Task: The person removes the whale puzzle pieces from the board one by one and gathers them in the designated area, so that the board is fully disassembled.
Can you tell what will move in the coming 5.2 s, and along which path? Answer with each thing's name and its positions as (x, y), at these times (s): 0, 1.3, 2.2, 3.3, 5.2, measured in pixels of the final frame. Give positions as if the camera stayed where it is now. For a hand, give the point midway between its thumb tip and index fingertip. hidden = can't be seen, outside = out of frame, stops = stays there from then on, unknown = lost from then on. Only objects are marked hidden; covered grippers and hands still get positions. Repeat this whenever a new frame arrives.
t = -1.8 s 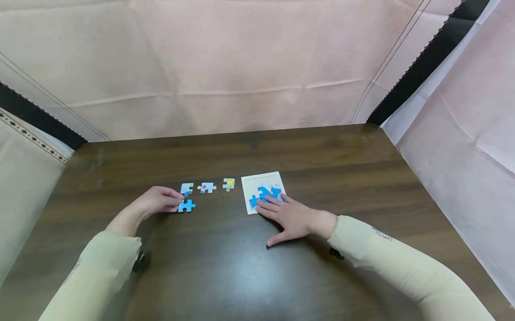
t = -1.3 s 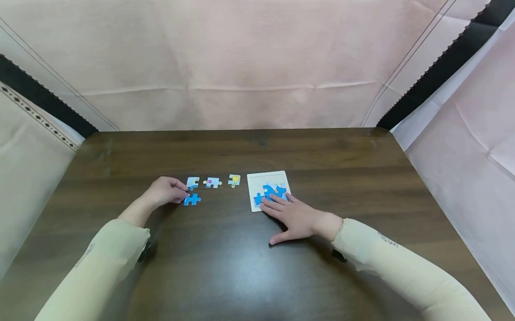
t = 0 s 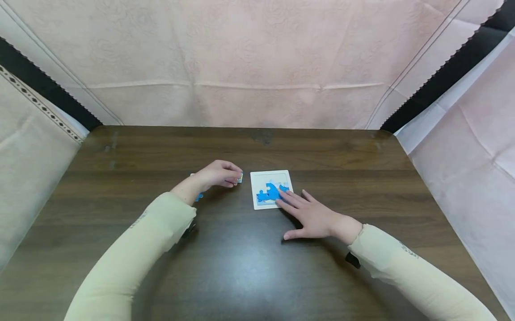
blue whale back puzzle piece: (272, 188) (272, 188) (273, 188) (272, 183) (217, 189)
left hand: (240, 175) (268, 179) (270, 181) (270, 176) (214, 182)

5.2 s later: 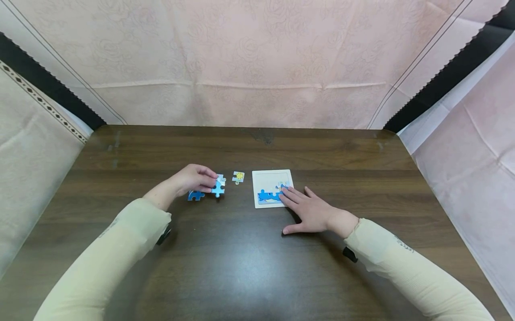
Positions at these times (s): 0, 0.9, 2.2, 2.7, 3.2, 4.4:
left hand: (215, 181) (212, 187) (259, 178) (272, 180) (278, 181) (276, 177)

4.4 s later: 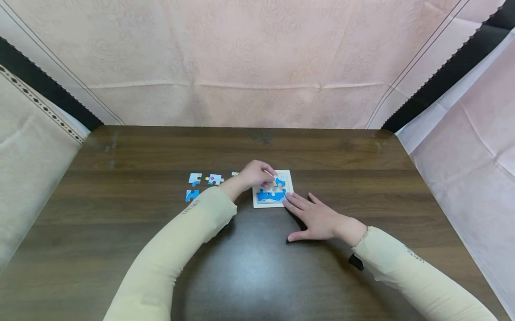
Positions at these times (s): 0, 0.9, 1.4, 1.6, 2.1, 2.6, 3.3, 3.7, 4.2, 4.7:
whale tail puzzle piece: (279, 181) (258, 179) (243, 183) (238, 185) (235, 190) (235, 194) stops
left hand: (274, 177) (252, 174) (238, 179) (232, 181) (229, 186) (230, 190) (249, 187) (258, 187) (264, 188) (265, 187)

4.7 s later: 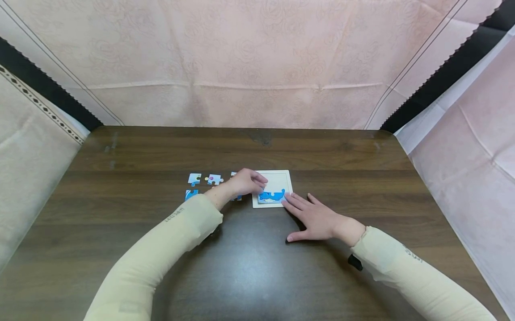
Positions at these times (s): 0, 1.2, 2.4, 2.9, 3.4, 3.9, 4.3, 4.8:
whale chin corner puzzle piece: (262, 197) (262, 197) (229, 187) (210, 197) (194, 209) (191, 211) stops
left hand: (264, 188) (259, 191) (226, 181) (206, 191) (192, 202) (188, 204) (188, 204) (212, 189)

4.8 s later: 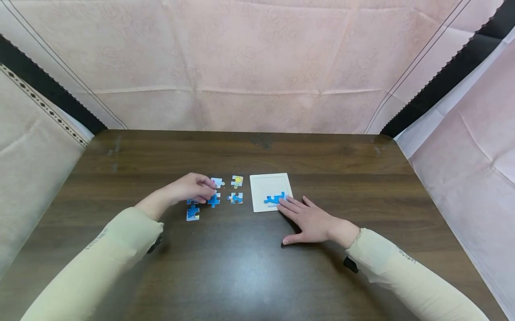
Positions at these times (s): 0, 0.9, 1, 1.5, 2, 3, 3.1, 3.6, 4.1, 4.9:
whale belly puzzle piece: (272, 201) (272, 201) (272, 201) (272, 201) (273, 200) (275, 199) (275, 198) (266, 197) (246, 198) (226, 209)
left hand: (213, 191) (264, 194) (264, 194) (268, 194) (269, 193) (273, 195) (272, 195) (261, 194) (242, 193) (221, 204)

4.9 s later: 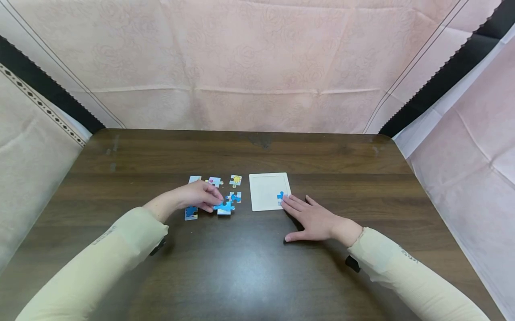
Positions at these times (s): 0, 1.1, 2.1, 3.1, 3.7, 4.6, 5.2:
whale belly puzzle piece: (224, 209) (213, 212) stops
light blue corner puzzle piece: (281, 197) (281, 197) (281, 197) (281, 197) (284, 198) (264, 192) (244, 200)
left hand: (220, 203) (209, 207) (250, 192) (277, 190) (281, 194) (261, 186) (242, 193)

